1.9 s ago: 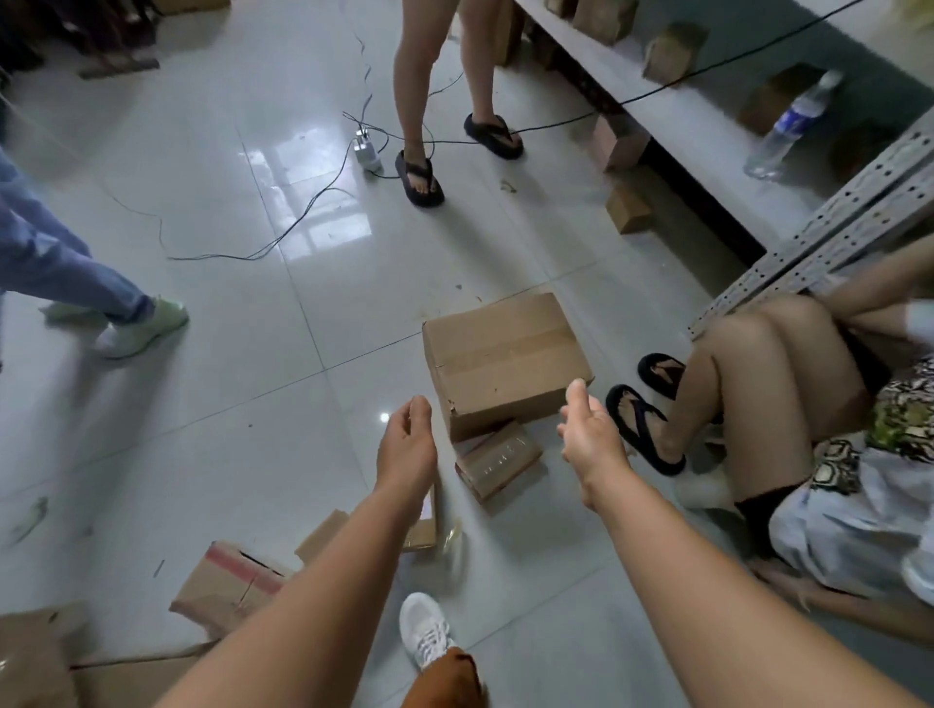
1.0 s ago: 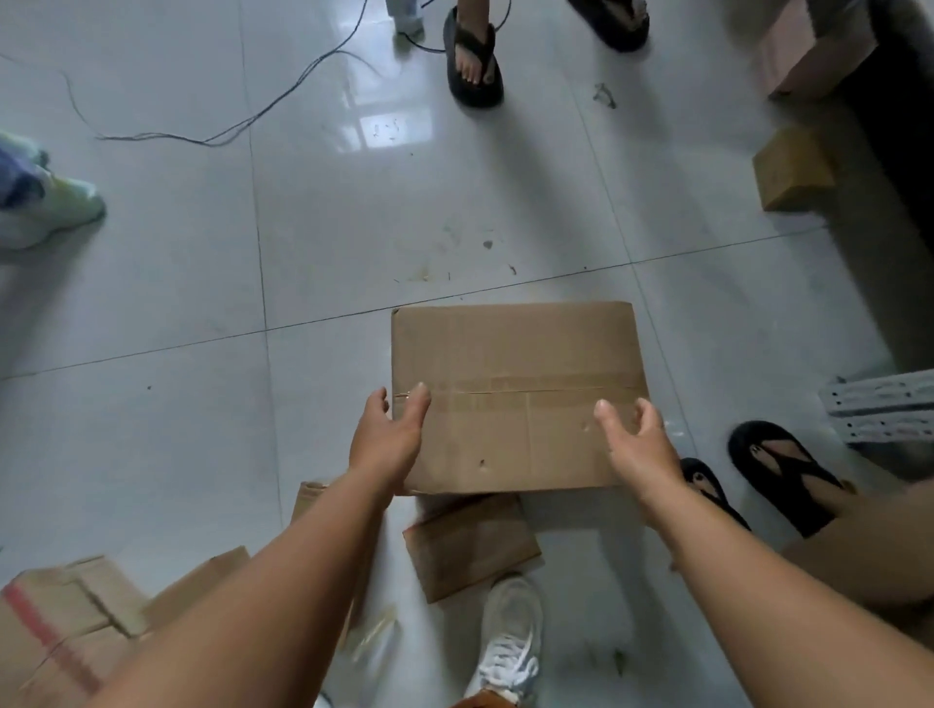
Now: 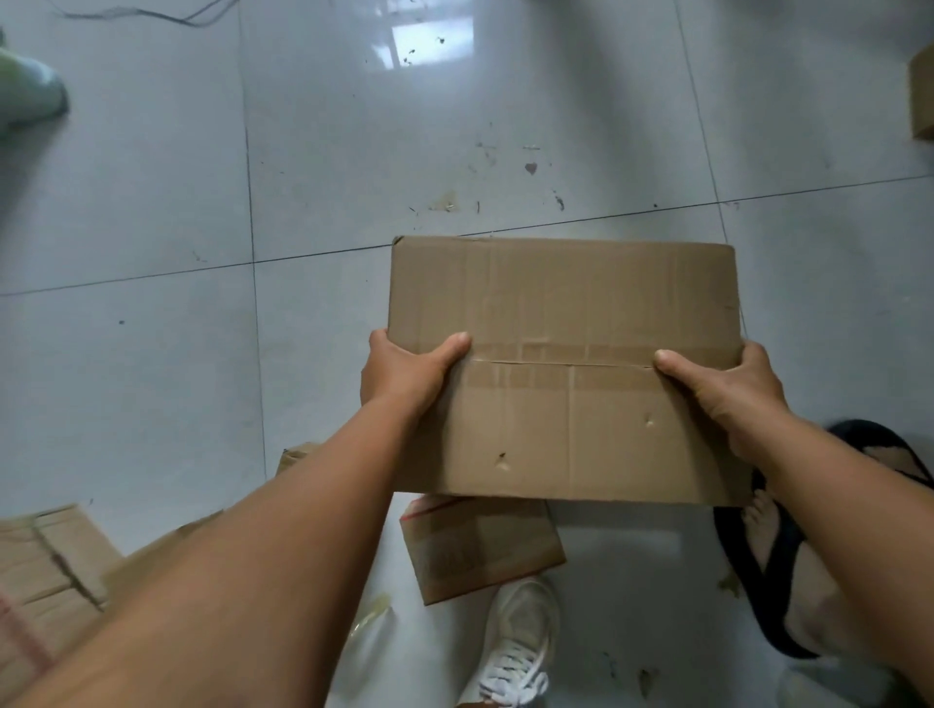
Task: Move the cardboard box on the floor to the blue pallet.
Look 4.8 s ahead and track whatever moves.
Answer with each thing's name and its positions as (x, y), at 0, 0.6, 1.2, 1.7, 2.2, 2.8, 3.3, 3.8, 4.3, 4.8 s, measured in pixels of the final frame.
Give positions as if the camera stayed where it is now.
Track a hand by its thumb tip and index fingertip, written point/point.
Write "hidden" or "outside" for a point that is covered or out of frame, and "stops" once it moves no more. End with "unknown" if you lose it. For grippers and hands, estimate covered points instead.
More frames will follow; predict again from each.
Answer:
plain taped cardboard box: (566, 368) (511, 350) (290, 649) outside hidden hidden hidden hidden outside outside
left hand: (465, 331)/(403, 331) (348, 297)/(262, 297) unknown
right hand: (655, 347)/(728, 339) (675, 334)/(776, 318) unknown

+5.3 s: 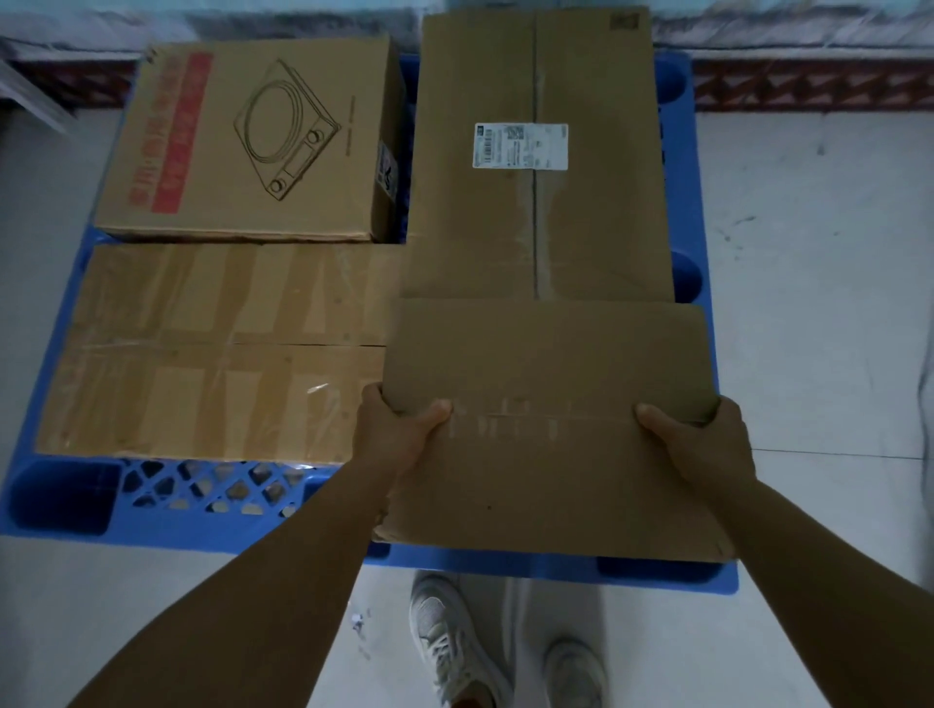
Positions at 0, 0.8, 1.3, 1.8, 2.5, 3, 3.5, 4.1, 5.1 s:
plain taped cardboard box: (552, 423) (542, 406) (524, 403) stops
left hand: (451, 400)/(397, 387) (450, 393)/(373, 371) (373, 579)/(310, 540) unknown
right hand: (640, 404)/(699, 395) (633, 395)/(727, 388) (632, 461)/(605, 467) unknown

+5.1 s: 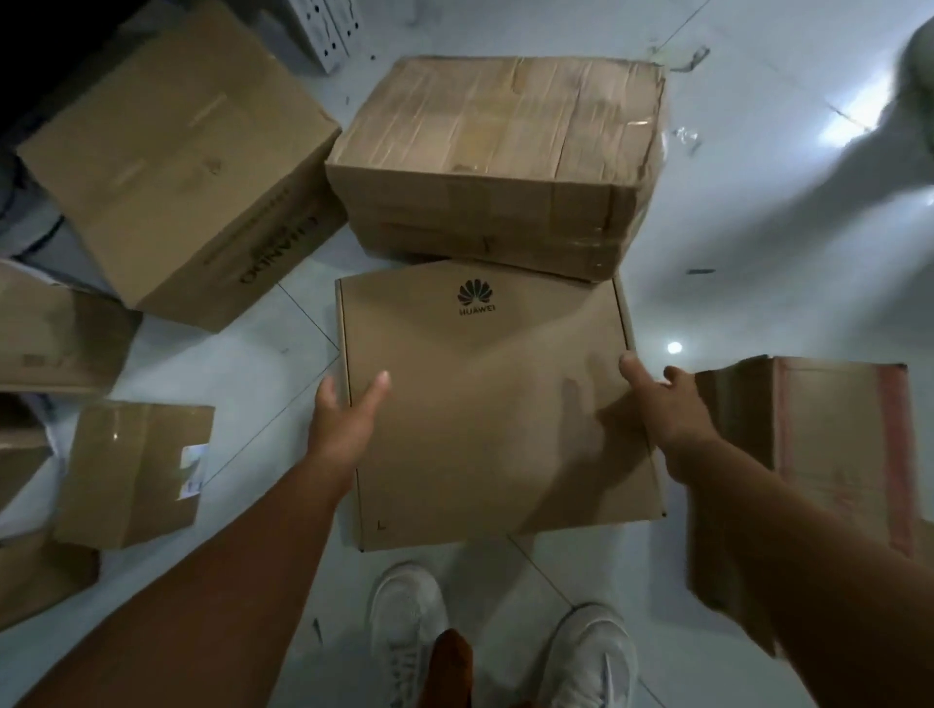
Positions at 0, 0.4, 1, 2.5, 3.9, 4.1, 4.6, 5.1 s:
flat Huawei cardboard box: (493, 406) (485, 396) (465, 438) hidden hidden hidden hidden hidden
left hand: (383, 370)/(328, 372) (396, 378)/(335, 386) (358, 405)/(283, 408) unknown
right hand: (623, 353)/(661, 362) (583, 356)/(612, 369) (604, 411)/(628, 405) unknown

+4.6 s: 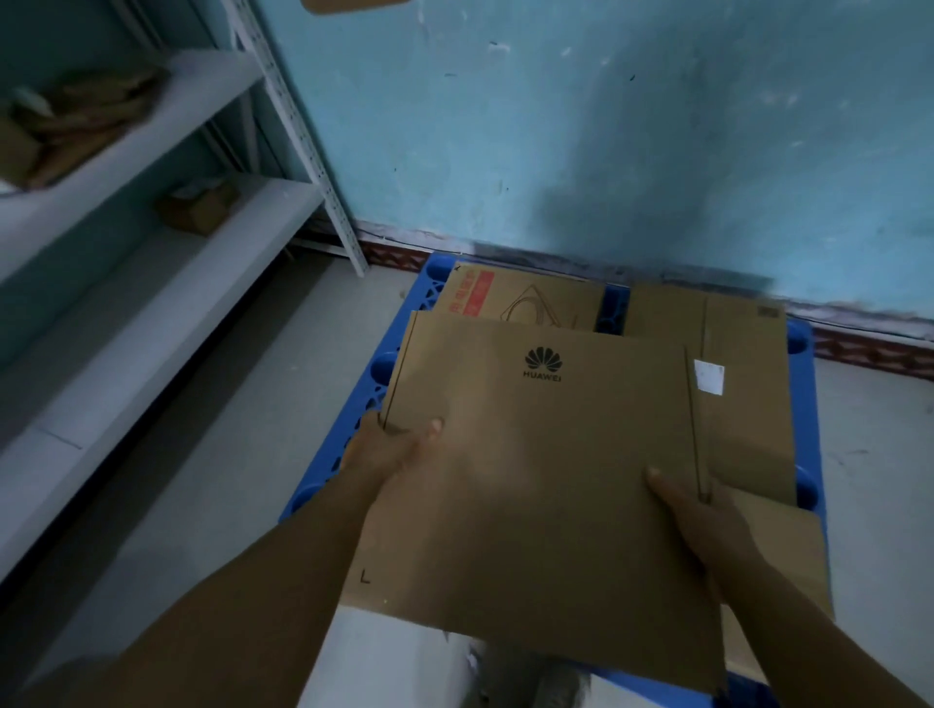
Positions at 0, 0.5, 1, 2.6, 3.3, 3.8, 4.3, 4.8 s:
flat Huawei cardboard box: (540, 485) (496, 405) (472, 365) (476, 320) (487, 309) stops
left hand: (440, 415)/(385, 413) (426, 376)/(386, 373) (424, 350)/(391, 330) (427, 351)/(401, 334) (435, 337)/(412, 318) unknown
right hand: (644, 471)/(657, 471) (567, 395)/(596, 408) (528, 365)/(560, 373) (512, 373)/(549, 373) (523, 359)/(560, 356) unknown

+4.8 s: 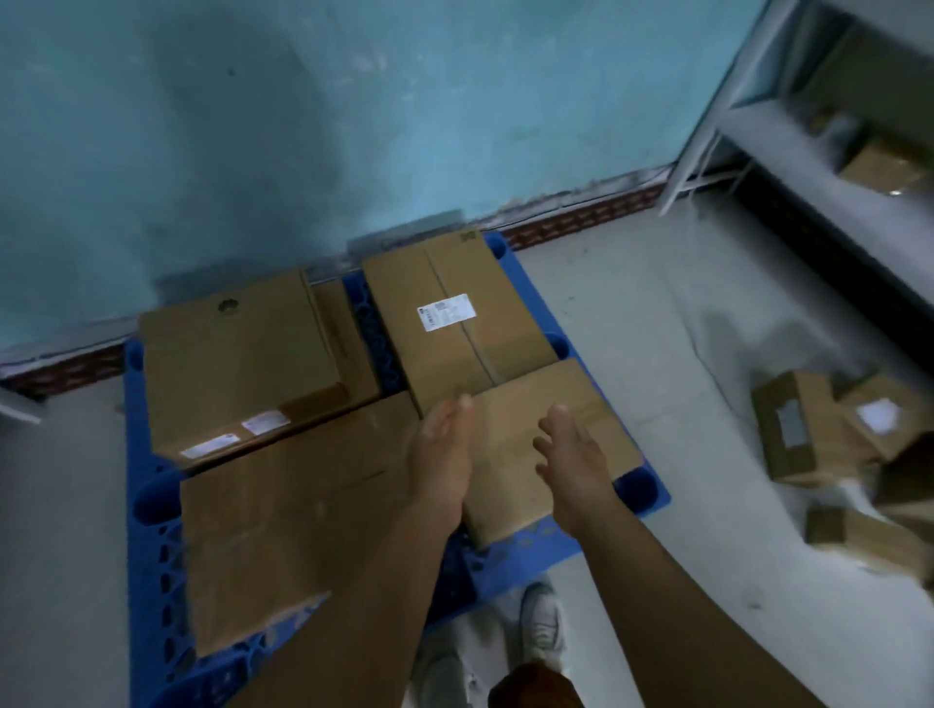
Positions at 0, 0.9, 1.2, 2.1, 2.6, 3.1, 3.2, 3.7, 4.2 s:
left hand: (467, 395)/(464, 395) outside outside outside outside outside outside outside outside
right hand: (556, 408)/(550, 411) outside outside outside outside outside outside outside outside

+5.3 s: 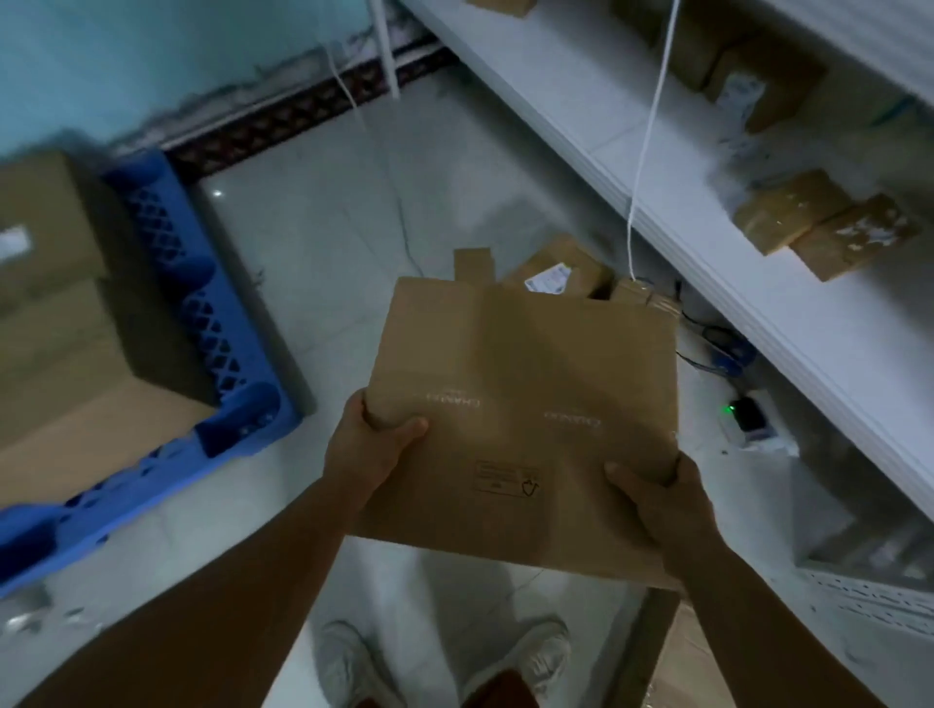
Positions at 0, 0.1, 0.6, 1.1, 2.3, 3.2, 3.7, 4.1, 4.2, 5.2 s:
Chando cardboard box: (522, 423) (457, 415) (93, 401) outside outside outside outside outside stops
left hand: (425, 415)/(375, 385) (353, 413)/(306, 384) outside outside outside outside outside outside outside outside
right hand: (610, 459)/(664, 444) (546, 447)/(606, 430) (191, 404)/(291, 362) outside/(6, 307) outside outside outside outside outside outside

